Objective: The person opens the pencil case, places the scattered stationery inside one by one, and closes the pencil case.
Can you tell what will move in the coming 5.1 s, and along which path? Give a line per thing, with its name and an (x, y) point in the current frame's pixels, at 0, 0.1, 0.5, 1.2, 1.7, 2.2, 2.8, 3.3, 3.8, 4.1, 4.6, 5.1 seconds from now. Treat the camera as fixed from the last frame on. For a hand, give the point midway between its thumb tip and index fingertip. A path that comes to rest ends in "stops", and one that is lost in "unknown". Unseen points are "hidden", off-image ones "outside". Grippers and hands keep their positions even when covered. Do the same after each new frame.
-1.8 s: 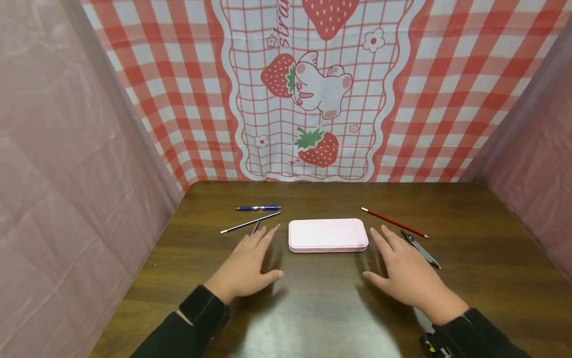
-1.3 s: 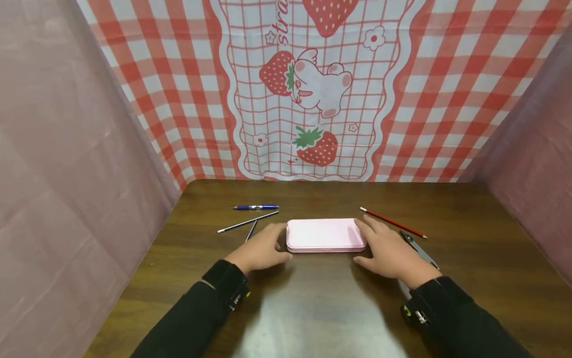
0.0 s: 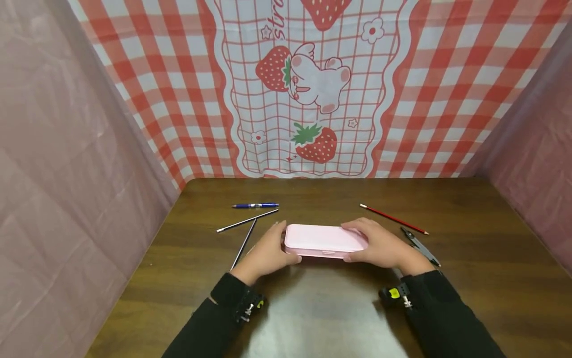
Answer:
pink pencil case: (326, 241) (326, 242) (326, 253) (320, 257) (319, 260) (320, 264) (317, 265) (316, 262) (319, 257) (320, 257) (319, 258) (320, 269)
left hand: (299, 237) (298, 238) (298, 250) (299, 256) (300, 258) (304, 261) (308, 264) (303, 263) (299, 259) (299, 260) (298, 259) (294, 265)
right hand: (347, 240) (348, 242) (347, 251) (340, 261) (336, 274) (341, 277) (333, 269) (329, 262) (339, 251) stops

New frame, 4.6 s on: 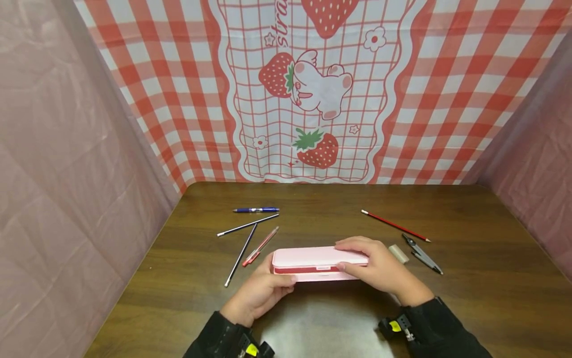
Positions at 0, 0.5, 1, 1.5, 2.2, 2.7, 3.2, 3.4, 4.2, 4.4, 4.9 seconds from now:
pink pencil case: (320, 264) (321, 275) stops
beige eraser: (399, 254) (399, 254) (399, 254) (399, 254) (399, 254) (399, 254) (398, 253) (397, 252) (396, 251) (395, 250) (387, 250)
left hand: (299, 264) (295, 270) (296, 283) (298, 290) stops
right hand: (341, 256) (342, 258) (350, 250) (366, 235) (360, 250) (358, 253) (368, 247) (385, 244) (401, 251) (400, 250) (390, 251)

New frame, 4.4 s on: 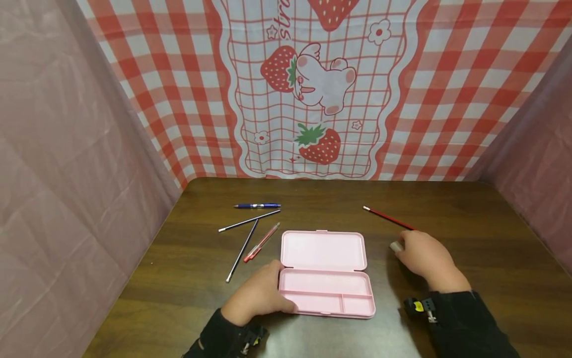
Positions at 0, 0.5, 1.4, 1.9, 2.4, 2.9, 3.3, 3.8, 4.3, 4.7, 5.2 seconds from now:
beige eraser: (397, 248) (389, 247) (369, 274) (359, 297) (355, 303) (350, 302) (352, 303) stops
right hand: (402, 247) (392, 248) (368, 275) (361, 295) (356, 299) (352, 295) (350, 295) (355, 292) (380, 273) (404, 256) (427, 247)

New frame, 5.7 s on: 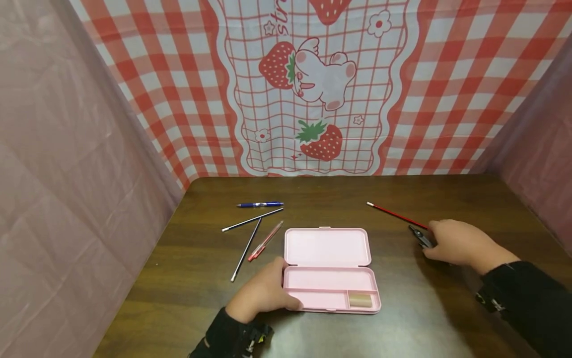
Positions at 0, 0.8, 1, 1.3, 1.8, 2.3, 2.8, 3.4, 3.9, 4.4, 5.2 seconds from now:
gray drawing compass: (425, 241) (424, 242) (423, 243) (414, 242) (386, 236) (357, 249) (340, 265) (326, 282) (317, 295) (311, 303) (310, 308)
right hand: (431, 245) (431, 249) (431, 250) (421, 248) (390, 242) (363, 253) (349, 270) (338, 285) (330, 299) (325, 304) (325, 307)

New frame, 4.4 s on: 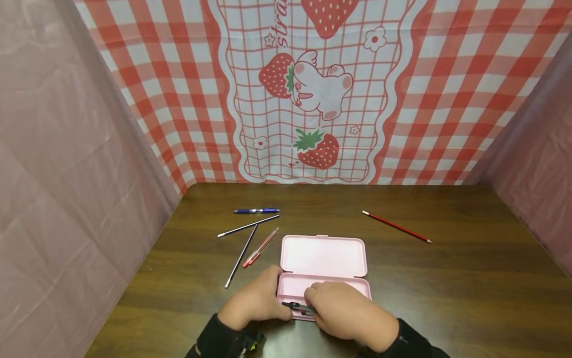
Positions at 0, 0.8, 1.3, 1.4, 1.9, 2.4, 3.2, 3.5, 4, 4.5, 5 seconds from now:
red pencil: (397, 227) (397, 227) (397, 227) (397, 227) (397, 227) (397, 227) (397, 227) (397, 227) (397, 227) (397, 227) (381, 221)
right hand: (319, 311) (319, 314) (319, 312) (320, 311) (322, 310) (332, 295) (362, 260) (370, 251) (397, 230) (403, 220) (392, 226)

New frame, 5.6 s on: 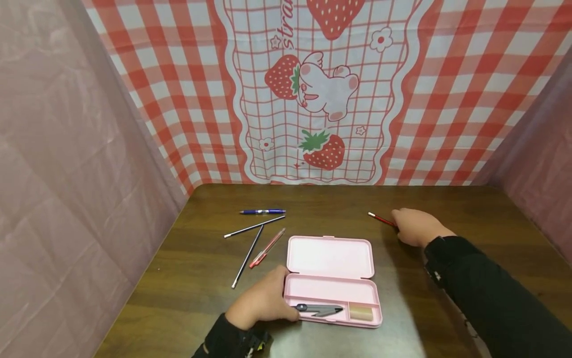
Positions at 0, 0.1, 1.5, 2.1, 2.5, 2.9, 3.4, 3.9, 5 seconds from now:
red pencil: (392, 224) (393, 224) (377, 216) (361, 237) (356, 255) (348, 266) (339, 279) (335, 286) (328, 297)
right hand: (402, 229) (402, 228) (380, 218) (363, 239) (357, 256) (351, 266) (343, 278) (340, 286) (338, 296)

